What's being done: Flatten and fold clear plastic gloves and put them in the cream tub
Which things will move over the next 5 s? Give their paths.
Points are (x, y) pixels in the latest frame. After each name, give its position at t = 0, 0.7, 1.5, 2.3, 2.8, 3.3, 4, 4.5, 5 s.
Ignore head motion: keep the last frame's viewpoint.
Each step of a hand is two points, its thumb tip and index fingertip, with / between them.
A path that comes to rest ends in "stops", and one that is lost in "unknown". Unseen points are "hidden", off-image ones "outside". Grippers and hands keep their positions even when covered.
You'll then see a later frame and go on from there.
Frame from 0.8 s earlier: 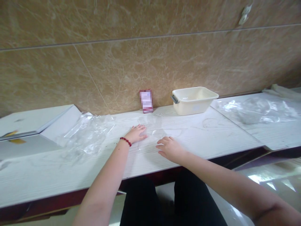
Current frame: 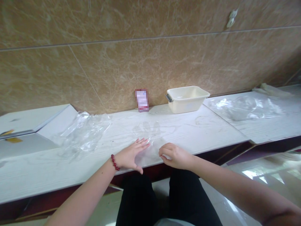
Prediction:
clear plastic glove: (151, 153) (153, 154) (149, 134) (149, 134) (148, 133) (150, 132) (147, 131) (147, 129) (153, 129)
left hand: (142, 173)/(151, 144) (145, 156)/(152, 148) (141, 132)/(141, 131) (140, 130)/(136, 125) (136, 128)/(131, 126) (141, 135)/(138, 131) (137, 126)/(134, 123) (140, 123)/(138, 120) (150, 130)/(151, 125)
right hand: (163, 157)/(160, 158) (166, 158)/(157, 152) (157, 128)/(158, 128) (156, 125)/(156, 125) (155, 122)/(156, 122) (155, 122)/(157, 122) (154, 121)/(156, 121) stops

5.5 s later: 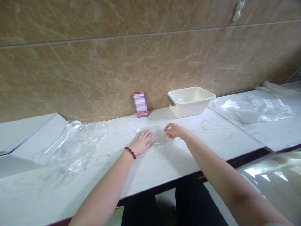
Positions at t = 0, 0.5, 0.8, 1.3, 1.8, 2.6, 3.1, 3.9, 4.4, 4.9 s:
left hand: (153, 142)/(153, 134) (154, 145)/(153, 133) (155, 146)/(154, 133) (155, 146)/(156, 136) (154, 146)/(155, 137) (154, 134)/(151, 128) (151, 141)/(146, 130) (150, 142)/(145, 130) (149, 140)/(146, 130) (159, 148)/(156, 135)
right hand: (163, 130)/(165, 130) (165, 133)/(165, 131) (167, 119)/(166, 121) (161, 121)/(160, 121) (154, 134)/(152, 127) (153, 137)/(151, 128) (154, 140)/(153, 128) (165, 146)/(165, 147) (166, 147)/(165, 145) (164, 141)/(164, 141)

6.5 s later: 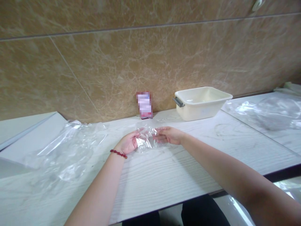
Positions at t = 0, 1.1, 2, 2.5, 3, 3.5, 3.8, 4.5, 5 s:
clear plastic glove: (147, 138) (152, 136) (149, 128) (148, 126) (149, 127) (151, 127) (151, 129) (151, 132) (151, 133)
left hand: (140, 135)/(145, 128) (137, 128)/(143, 126) (138, 128)/(140, 121) (138, 128)/(139, 120) (140, 128)/(140, 121) (142, 130)/(141, 121) (145, 133)/(142, 122) (145, 134)/(143, 124) (144, 134)/(144, 124)
right hand: (157, 133)/(154, 131) (160, 129)/(162, 128) (159, 125)/(163, 124) (159, 123)/(161, 125) (160, 122)/(160, 125) (157, 127)/(160, 122) (160, 126)/(161, 122) (159, 128)/(160, 127) (159, 129)/(159, 130)

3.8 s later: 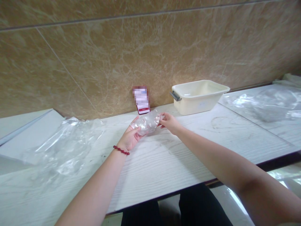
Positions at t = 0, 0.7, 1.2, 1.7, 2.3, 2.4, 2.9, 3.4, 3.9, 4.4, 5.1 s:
clear plastic glove: (147, 123) (147, 126) (147, 127) (148, 127) (150, 129) (149, 128) (149, 129) (147, 134) (147, 134) (150, 136) (148, 134)
left hand: (141, 128)/(138, 117) (141, 128)/(140, 119) (140, 128)/(140, 119) (141, 130)/(142, 121) (142, 128)/(143, 122) (142, 128)/(143, 123) (141, 129)/(142, 124) (146, 134)/(147, 127) (146, 132)/(147, 125) (152, 133)/(150, 126) (143, 134)/(142, 132)
right hand: (156, 120)/(157, 117) (156, 122)/(157, 122) (155, 123)/(155, 124) (156, 124)/(158, 124) (156, 124)/(157, 117) (156, 124)/(155, 120) (161, 122)/(157, 123) (153, 131)/(147, 128) (150, 134)/(148, 127) (152, 136)/(148, 128) (155, 133)/(155, 124)

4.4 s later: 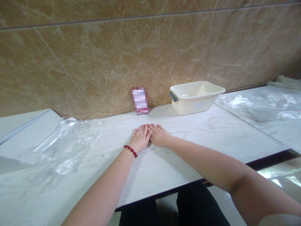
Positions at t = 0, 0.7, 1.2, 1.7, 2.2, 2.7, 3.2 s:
clear plastic glove: (149, 136) (146, 134) (145, 130) (151, 128) (151, 124) (154, 126) (194, 71)
left hand: (150, 133)/(148, 126) (142, 134)/(141, 132) (139, 125)/(135, 120) (150, 133)/(149, 123) (148, 131)/(145, 120) (146, 128)/(143, 118) (147, 126)/(147, 121)
right hand: (150, 136)/(146, 128) (153, 133)/(153, 124) (153, 121)/(151, 125) (153, 125)/(152, 121) (154, 122)/(151, 120) (157, 118)/(155, 118) (198, 69)/(193, 69)

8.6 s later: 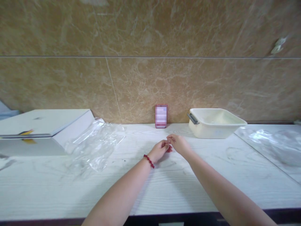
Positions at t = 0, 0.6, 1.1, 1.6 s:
left hand: (170, 144)/(171, 145) (161, 140)/(162, 138) (120, 143)/(120, 137) (106, 138)/(107, 140)

